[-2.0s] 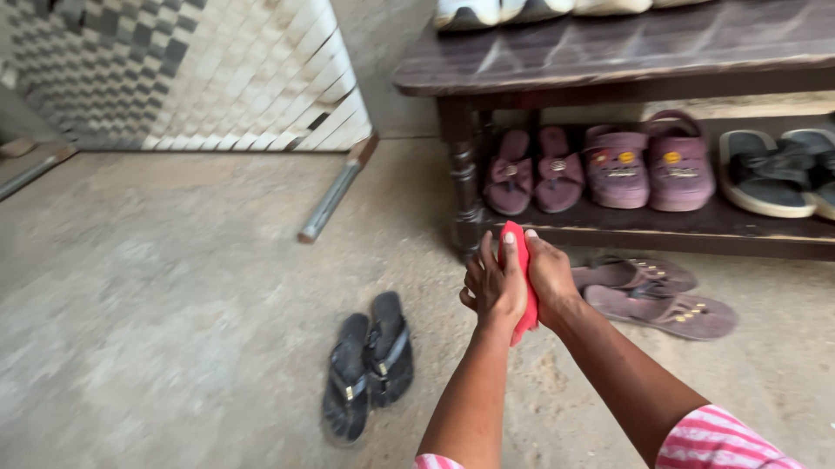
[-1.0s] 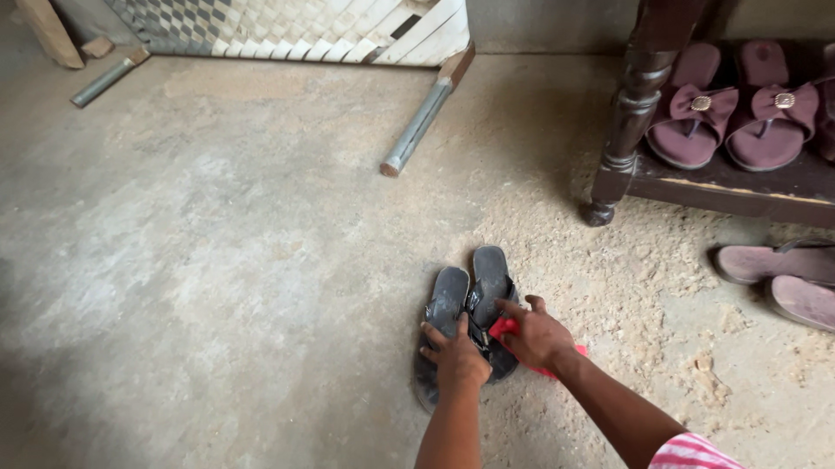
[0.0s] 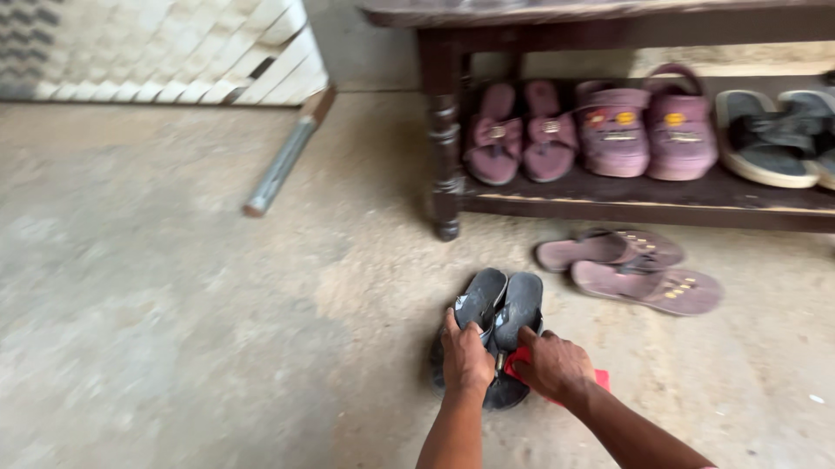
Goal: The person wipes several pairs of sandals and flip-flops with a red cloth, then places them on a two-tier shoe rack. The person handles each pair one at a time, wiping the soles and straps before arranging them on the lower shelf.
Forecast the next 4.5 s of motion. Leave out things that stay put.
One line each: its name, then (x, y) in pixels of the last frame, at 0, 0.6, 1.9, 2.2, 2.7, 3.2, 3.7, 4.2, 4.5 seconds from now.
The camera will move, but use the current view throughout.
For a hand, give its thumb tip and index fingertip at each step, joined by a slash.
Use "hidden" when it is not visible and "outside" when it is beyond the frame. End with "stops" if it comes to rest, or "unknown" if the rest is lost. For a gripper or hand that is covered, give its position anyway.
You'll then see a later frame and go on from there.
red cloth: (519, 363) (595, 393) (644, 363) (616, 325) (597, 331) (602, 324) (597, 333) (610, 336) (635, 300)
black flip-flop: (515, 334) (589, 366) (584, 383) (584, 383) (580, 383) (585, 381) (582, 384) (583, 381) (599, 365)
black flip-flop: (470, 319) (541, 336) (525, 342) stops
left hand: (482, 355)/(478, 333) (567, 366)/(544, 348) (535, 357)/(532, 344) (585, 382)/(544, 327) (589, 381)/(544, 326) (609, 405)/(541, 325) (607, 405)/(542, 327) (606, 411)/(545, 329) (618, 361)/(572, 310)
right hand: (515, 365)/(521, 339) (585, 390)/(591, 373) (632, 306)/(644, 300) (612, 306)/(617, 288) (593, 352)/(587, 323) (597, 350)/(595, 316) (587, 355)/(587, 320) (607, 338)/(624, 310) (636, 302)/(634, 277)

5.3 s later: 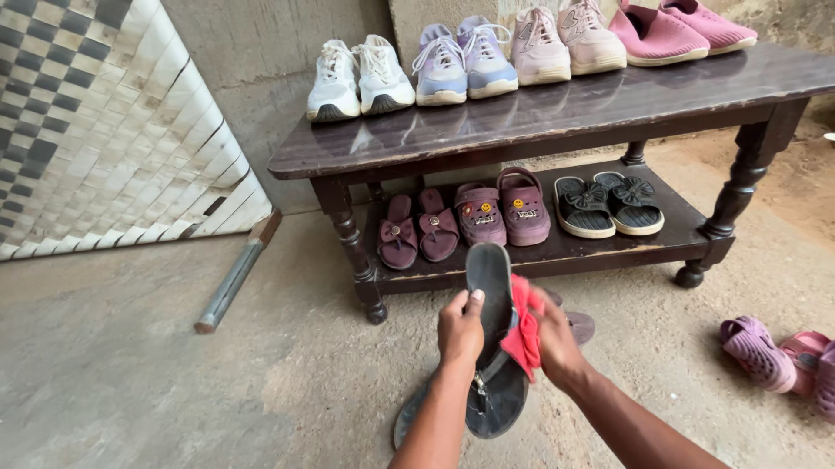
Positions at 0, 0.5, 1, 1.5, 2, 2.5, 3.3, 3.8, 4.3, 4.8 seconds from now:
red cloth: (523, 328) (535, 303) (532, 310) (536, 309) (521, 328) (527, 356) (554, 343) (567, 383) (523, 381) (518, 374)
black flip-flop: (494, 341) (506, 339) (472, 308) (466, 312) (491, 305) (497, 306) (523, 328) (509, 413) (496, 416) (498, 416)
left hand: (478, 293)/(478, 299) (497, 306)/(488, 302) (477, 303)/(468, 317) (464, 326)/(445, 324) (482, 314)/(458, 299) (484, 312)/(462, 298) (506, 352)/(491, 320) (482, 419)/(484, 396) (517, 431)/(476, 388) (521, 437)/(479, 395)
right hand: (526, 306)/(513, 290) (521, 286)/(524, 273) (525, 294)/(541, 279) (533, 291)/(524, 302) (511, 302)/(509, 303) (516, 323)/(514, 328) (552, 295)/(543, 314) (565, 346)/(568, 353) (502, 404)/(494, 381) (522, 394)/(512, 379)

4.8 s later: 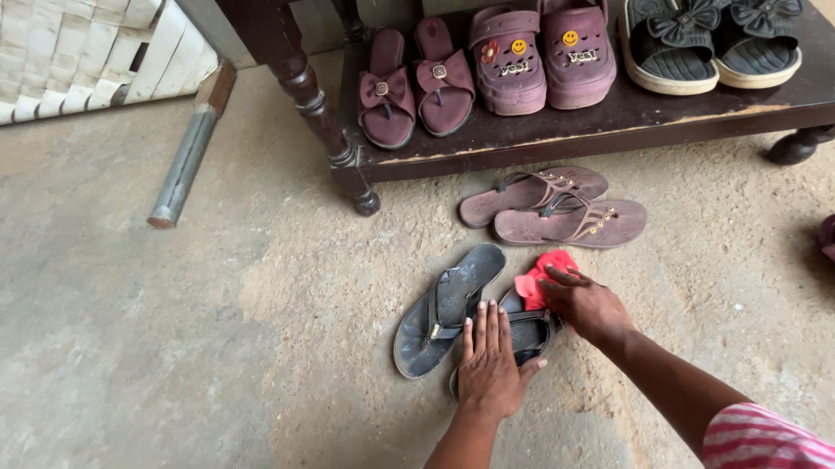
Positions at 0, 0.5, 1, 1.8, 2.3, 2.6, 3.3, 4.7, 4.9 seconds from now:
red cloth: (545, 278) (590, 260) (557, 276) (558, 276) (565, 304) (535, 311) (536, 342) (559, 306) (538, 277)
black flip-flop: (519, 334) (529, 326) (528, 322) (531, 309) (531, 335) (536, 332) (533, 330) (520, 294) (520, 271)
left hand: (547, 358)/(497, 306) (552, 347)/(500, 301) (556, 343)/(500, 300) (563, 338)/(500, 303) (549, 367)/(497, 306) (548, 388)/(491, 314) (544, 437)/(489, 326) (506, 325)/(526, 318) (490, 285)/(520, 281)
right hand: (548, 301)/(537, 283) (594, 270)/(592, 251) (566, 304)/(552, 278) (562, 292)/(549, 271) (575, 287)/(577, 293) (525, 347)/(530, 307) (554, 370)/(526, 362) (578, 297)/(556, 273) (538, 301)/(531, 271)

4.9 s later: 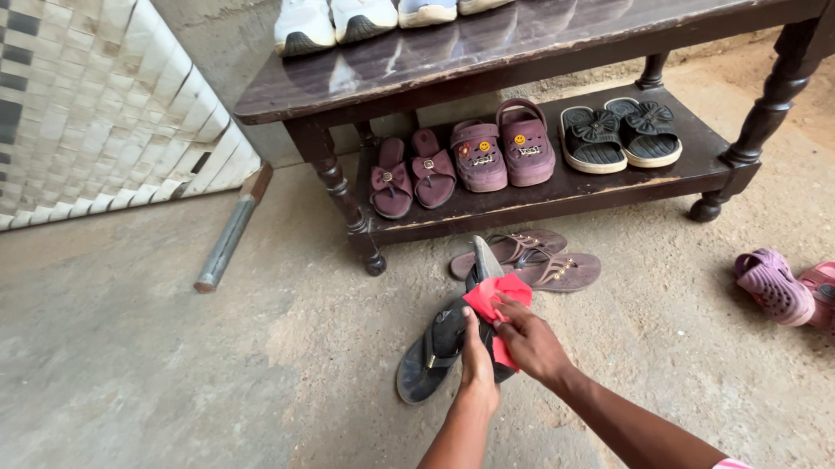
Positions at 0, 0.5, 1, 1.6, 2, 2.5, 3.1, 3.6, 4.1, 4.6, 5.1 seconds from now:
red cloth: (497, 305) (485, 322) (468, 283) (484, 261) (522, 253) (529, 234) (559, 252) (564, 247) (575, 236) (569, 245) (536, 257)
black flip-flop: (488, 306) (443, 280) (449, 246) (476, 259) (500, 269) (508, 284) (526, 299) (518, 302) (535, 306) (539, 306) (524, 269)
left hand: (465, 316)/(491, 317) (416, 295)/(451, 293) (437, 269)/(478, 262) (458, 278)/(480, 278) (479, 283)/(504, 295) (494, 292)/(512, 300) (505, 317)/(514, 328) (500, 301)/(513, 318) (521, 303)/(531, 312) (529, 308)/(533, 317) (511, 275)/(521, 299)
right hand: (498, 321)/(493, 301) (500, 334)/(479, 317) (452, 304)/(446, 274) (476, 258)/(508, 228) (523, 240)/(547, 223) (512, 241)/(529, 205) (562, 212)/(557, 210) (572, 226)/(563, 220) (549, 229)/(548, 219) (585, 216)/(576, 217) (550, 238)/(553, 236)

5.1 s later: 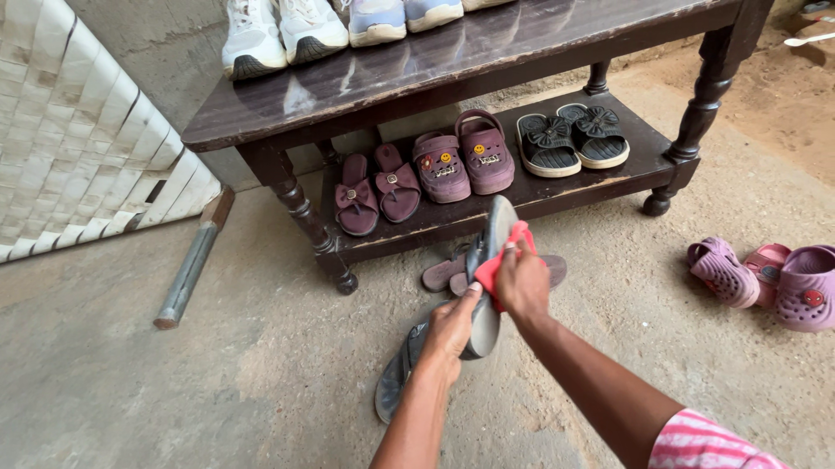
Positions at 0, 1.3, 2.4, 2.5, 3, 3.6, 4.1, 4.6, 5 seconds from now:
red cloth: (501, 263) (514, 331) (462, 292) (464, 300) (501, 345) (474, 313) (497, 335) (467, 290) (461, 313)
black flip-flop: (489, 276) (477, 299) (436, 291) (436, 296) (446, 322) (431, 320) (440, 326) (441, 324) (429, 322)
left hand: (477, 284)/(489, 307) (447, 303)/(424, 285) (440, 286)/(439, 264) (432, 293)/(433, 270) (418, 309)/(411, 285) (419, 312)/(409, 289) (417, 315)/(407, 291) (422, 312)/(409, 288) (411, 309)/(407, 292)
right hand: (512, 244)/(517, 242) (497, 316)/(489, 303) (459, 298)/(456, 270) (462, 302)/(463, 276) (501, 349)/(498, 332) (455, 328)/(458, 297) (491, 348)/(487, 319) (472, 296)/(472, 270) (465, 338)/(456, 303)

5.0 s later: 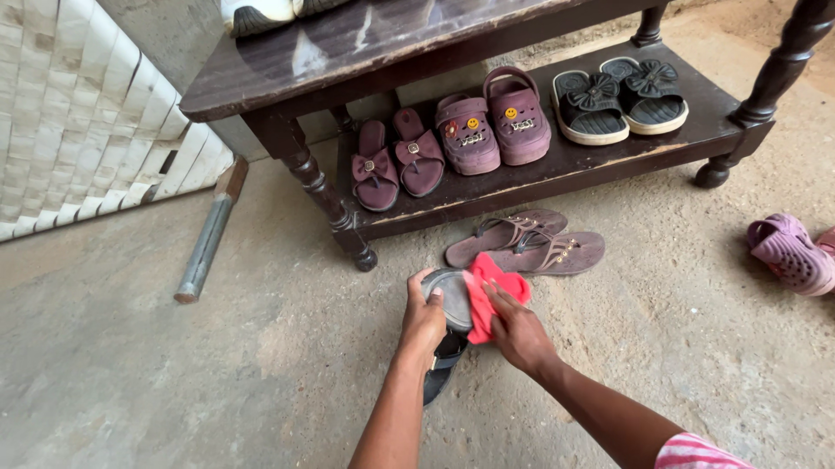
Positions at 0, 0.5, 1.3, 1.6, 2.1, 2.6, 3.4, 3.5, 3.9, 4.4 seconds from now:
red cloth: (491, 293) (533, 312) (467, 279) (471, 280) (536, 325) (578, 298) (628, 241) (639, 255) (594, 250) (573, 274)
black flip-flop: (455, 304) (475, 322) (501, 343) (511, 341) (478, 312) (543, 330) (625, 341) stops
left hand: (437, 289)/(432, 270) (437, 295)/(429, 274) (441, 265)/(452, 263) (425, 260)/(440, 259) (471, 291)/(459, 263) (500, 362)/(534, 361) (628, 313)/(580, 239) (637, 309)/(571, 234) (571, 240)/(580, 235) (546, 264)/(503, 278)
right hand: (495, 320)/(485, 282) (548, 315)/(540, 292) (473, 265)/(473, 257) (452, 284)/(460, 262) (547, 318)/(542, 308) (601, 268)/(600, 265) (642, 218)/(628, 202) (641, 216)/(631, 199) (602, 208)/(594, 195) (615, 234)/(602, 232)

